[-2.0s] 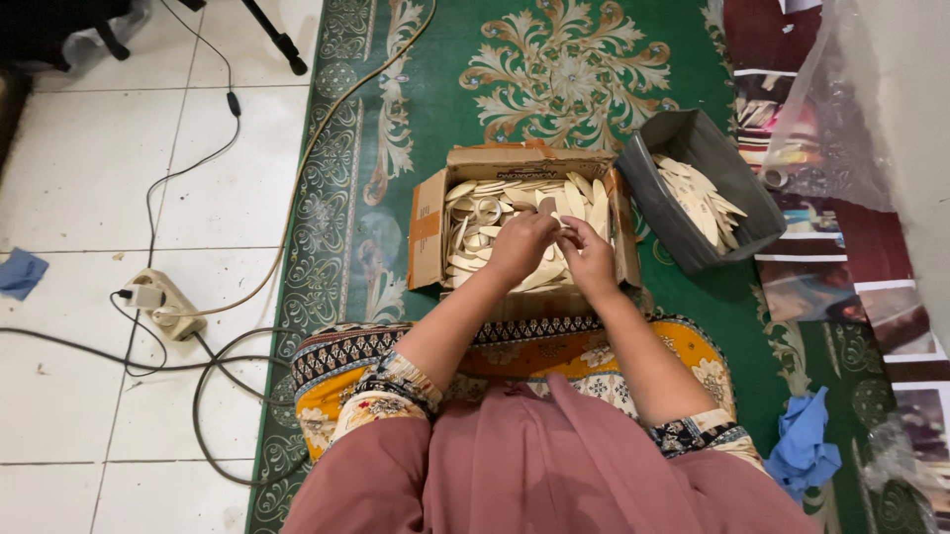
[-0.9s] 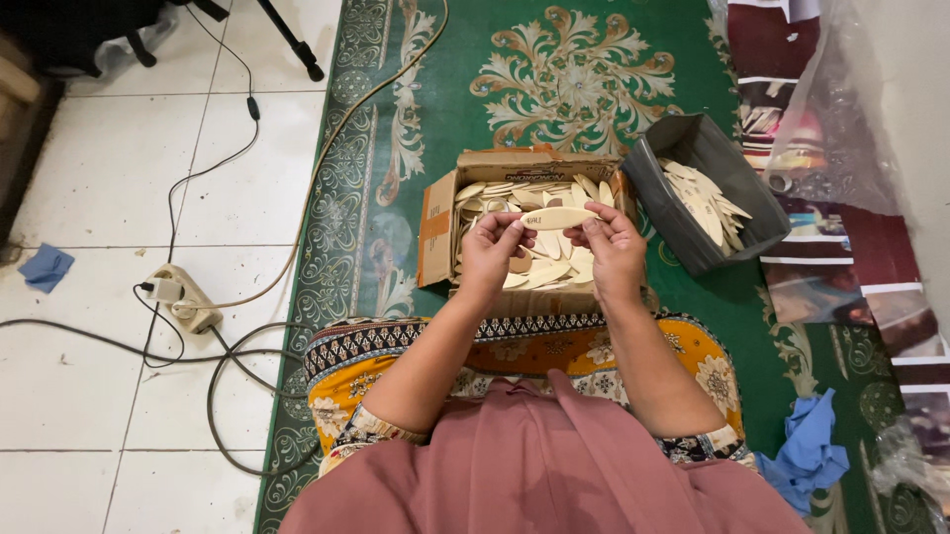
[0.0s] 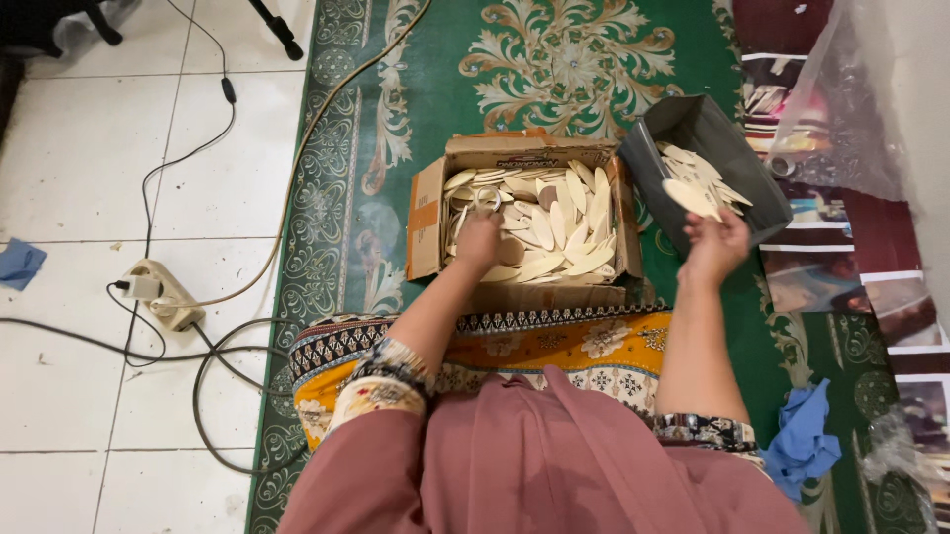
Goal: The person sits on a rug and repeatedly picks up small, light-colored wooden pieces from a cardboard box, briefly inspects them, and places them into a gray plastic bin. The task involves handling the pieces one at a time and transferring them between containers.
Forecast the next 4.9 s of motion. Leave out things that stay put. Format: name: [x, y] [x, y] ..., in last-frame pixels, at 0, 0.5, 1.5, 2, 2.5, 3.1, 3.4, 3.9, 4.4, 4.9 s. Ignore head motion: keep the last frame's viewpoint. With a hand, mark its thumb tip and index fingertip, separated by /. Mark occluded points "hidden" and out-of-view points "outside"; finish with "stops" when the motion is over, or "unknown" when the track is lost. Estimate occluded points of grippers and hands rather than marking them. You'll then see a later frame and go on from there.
oval light wooden piece: [692, 199] [715, 213] hidden hidden hidden hidden hidden hidden hidden hidden
oval light wooden piece: hidden hidden [535, 229] [547, 209] [548, 206] [667, 192] [699, 210] [704, 219] [699, 212] hidden
left hand: [500, 231]/[503, 223] [488, 227]/[496, 225] [512, 232]/[519, 225] [505, 214]/[506, 204] [502, 210]/[502, 198] [500, 235]/[503, 232] [510, 241]/[509, 240] [514, 227]/[514, 228] [515, 226]/[518, 223] [513, 222]/[516, 216]
right hand: [707, 217]/[725, 207] [719, 230]/[740, 225] [554, 225]/[556, 204] [576, 206]/[575, 192] [583, 201]/[580, 185] [689, 212]/[696, 195] [718, 227]/[728, 217] [721, 232]/[732, 222] [694, 229]/[720, 209] [551, 238]/[550, 214]

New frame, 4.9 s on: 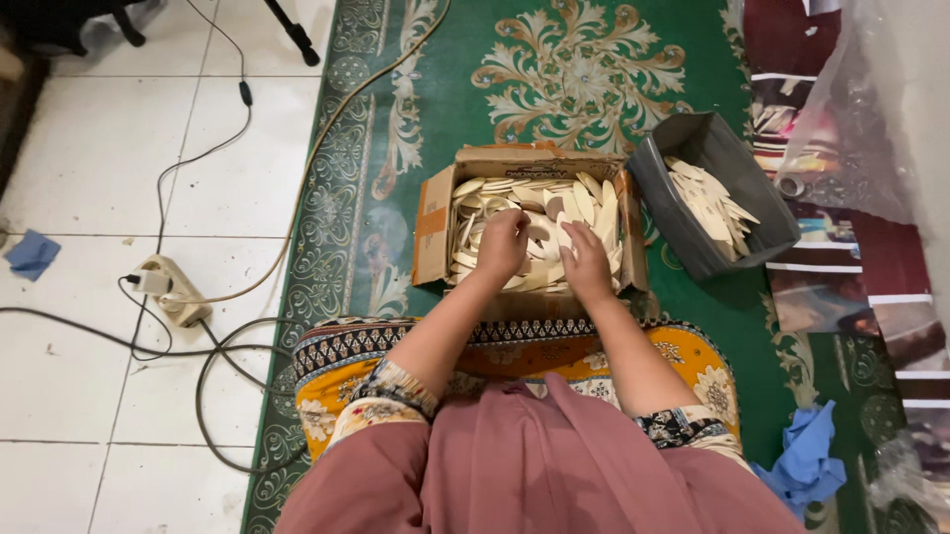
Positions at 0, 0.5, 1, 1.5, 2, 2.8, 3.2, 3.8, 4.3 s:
oval light wooden piece: [537, 224] [539, 222] [539, 220] [539, 220] [622, 199] [711, 223] [704, 220] hidden hidden
left hand: [524, 229]/[528, 223] [509, 226]/[503, 216] [507, 225]/[499, 213] [508, 227]/[499, 216] [509, 242]/[511, 238] [519, 225]/[516, 227] [522, 220]/[521, 220] [511, 223]/[508, 220] [506, 210]/[499, 208]
right hand: [562, 246]/[561, 222] [574, 225]/[572, 212] [579, 217]/[577, 206] [577, 219]/[576, 207] [646, 213]/[652, 203] [712, 237]/[737, 224] [701, 236]/[721, 220] [570, 233]/[570, 209] [576, 205]/[574, 194]

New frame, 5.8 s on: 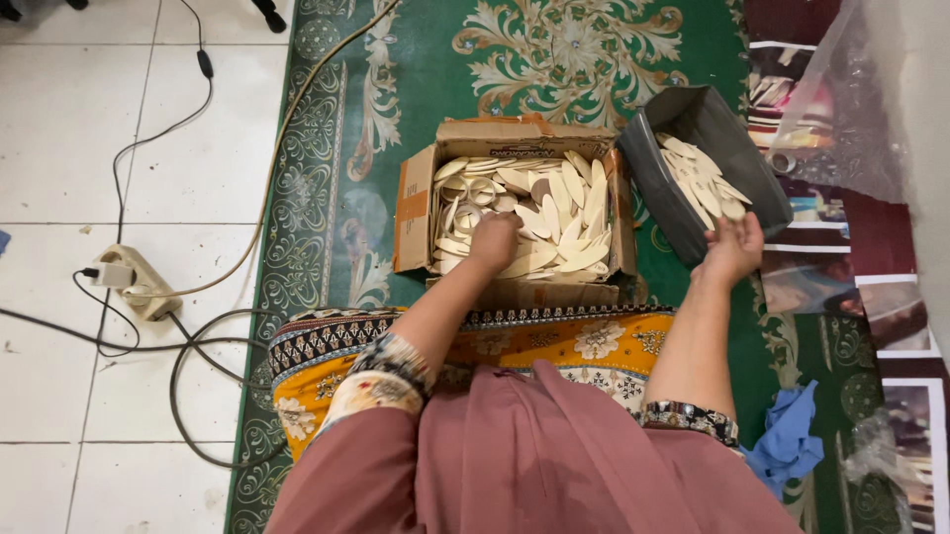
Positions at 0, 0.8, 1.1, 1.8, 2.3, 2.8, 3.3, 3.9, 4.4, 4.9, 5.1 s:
oval light wooden piece: hidden [513, 214] [523, 212] [588, 213] [589, 211] [589, 214] hidden hidden hidden hidden hidden
oval light wooden piece: hidden hidden hidden hidden [531, 214] [533, 220] [533, 228] [543, 203] [534, 199] [533, 199] [574, 190]
left hand: [516, 236]/[521, 230] [510, 204]/[508, 199] [508, 210]/[503, 204] [531, 225]/[539, 207] [529, 223]/[528, 215] [529, 225]/[525, 205] [526, 234]/[532, 220] [508, 212]/[509, 197] [495, 206]/[496, 190] [492, 205]/[493, 189] [478, 207]/[481, 193]
right hand: [727, 222]/[752, 215] [661, 214]/[674, 194] [545, 231]/[545, 216] [606, 223]/[603, 218] [598, 226]/[605, 211] [549, 230]/[543, 209] [546, 227]/[549, 200] [572, 206]/[578, 188] [564, 201]/[570, 183] [564, 202]/[570, 184] [601, 197]/[613, 181]

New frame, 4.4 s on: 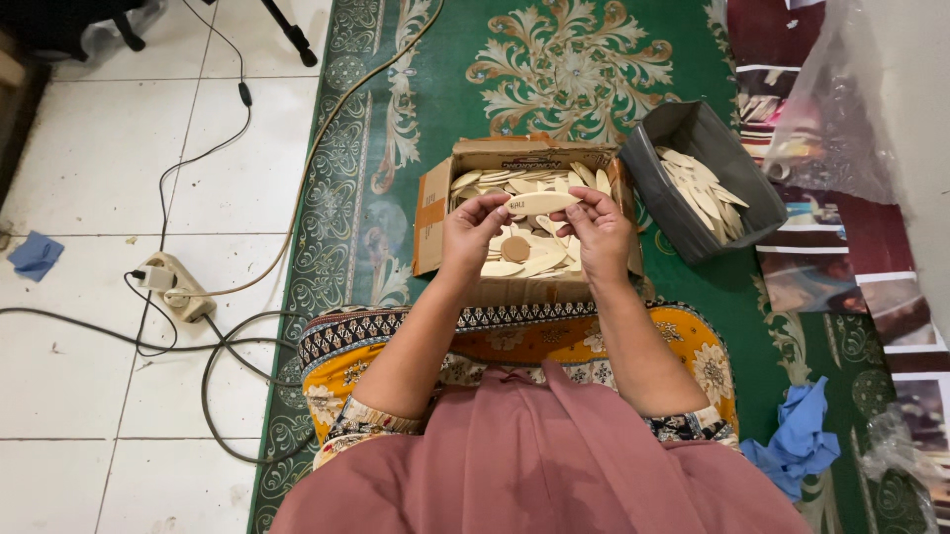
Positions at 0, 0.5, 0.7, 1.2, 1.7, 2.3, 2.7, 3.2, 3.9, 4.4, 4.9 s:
oval light wooden piece: [542, 203] [540, 204] [578, 195] [710, 213] hidden hidden hidden hidden hidden hidden hidden
oval light wooden piece: hidden hidden hidden hidden hidden hidden [524, 221] [529, 216] [531, 200] [532, 197] [562, 203]
left hand: [505, 210]/[506, 196] [503, 210]/[504, 196] [490, 214]/[493, 201] [496, 239]/[499, 236] [531, 227]/[531, 223] [538, 234]/[540, 227] [509, 227]/[510, 223] [504, 227]/[504, 217] [506, 209]/[505, 194] [508, 207]/[506, 191] [502, 225]/[507, 216]
right hand: [570, 205]/[574, 189] [569, 205]/[574, 190] [604, 201]/[614, 187] [720, 233]/[736, 228] [702, 235]/[722, 224] [699, 235]/[716, 222] [654, 231]/[674, 207] [558, 218]/[555, 198] [562, 201]/[559, 188] [566, 195]/[562, 181] [590, 207]/[589, 194]

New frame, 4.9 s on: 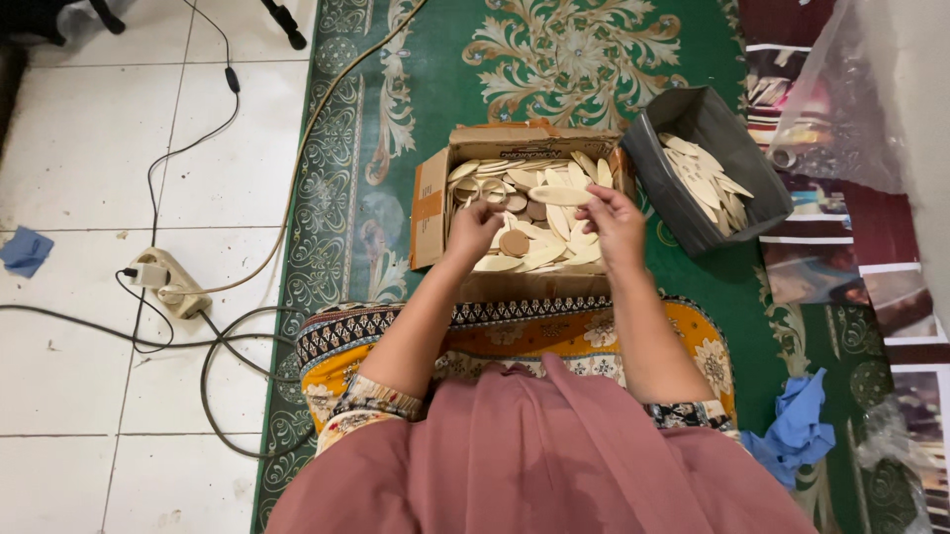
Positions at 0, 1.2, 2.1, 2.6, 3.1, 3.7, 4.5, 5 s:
oval light wooden piece: [563, 196] [709, 203] hidden hidden hidden hidden hidden hidden
oval light wooden piece: hidden hidden [527, 209] [539, 199] [537, 197] [538, 197] [690, 187] [731, 200]
left hand: [500, 218]/[505, 209] [502, 210]/[496, 205] [505, 201]/[503, 199] [504, 199]/[502, 197] [502, 200]/[500, 197] [504, 199]/[501, 196] [503, 229]/[505, 226] [508, 228]/[512, 225]
right hand: [593, 201]/[592, 187] [717, 227]/[731, 218] [562, 225]/[568, 200] [574, 198]/[570, 188] [573, 193]/[570, 184] [574, 193]/[569, 184] [699, 208]/[711, 198] [721, 227]/[735, 218]

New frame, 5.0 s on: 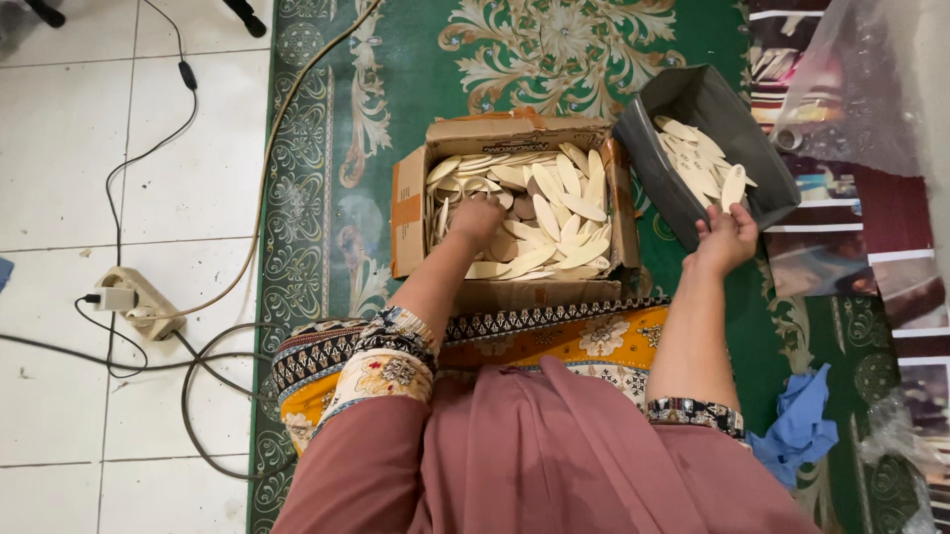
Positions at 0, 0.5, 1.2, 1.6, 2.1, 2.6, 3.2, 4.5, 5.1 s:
oval light wooden piece: hidden hidden hidden [479, 194] [516, 208] [514, 211] [516, 210] [717, 198] [710, 196]
left hand: [495, 223]/[499, 220] [494, 217]/[502, 212] [491, 219]/[501, 212] [483, 202]/[481, 183] [508, 217]/[492, 194] [498, 228]/[485, 201] [500, 229]/[487, 203] [513, 236]/[508, 227] [510, 244]/[506, 233]
right hand: [722, 217]/[737, 207] [703, 211]/[720, 197] [686, 210]/[705, 194] [635, 210]/[663, 179] [545, 213]/[541, 196] [551, 209]/[549, 194] [554, 209]/[550, 194] [719, 220]/[734, 211] [697, 211]/[738, 197]

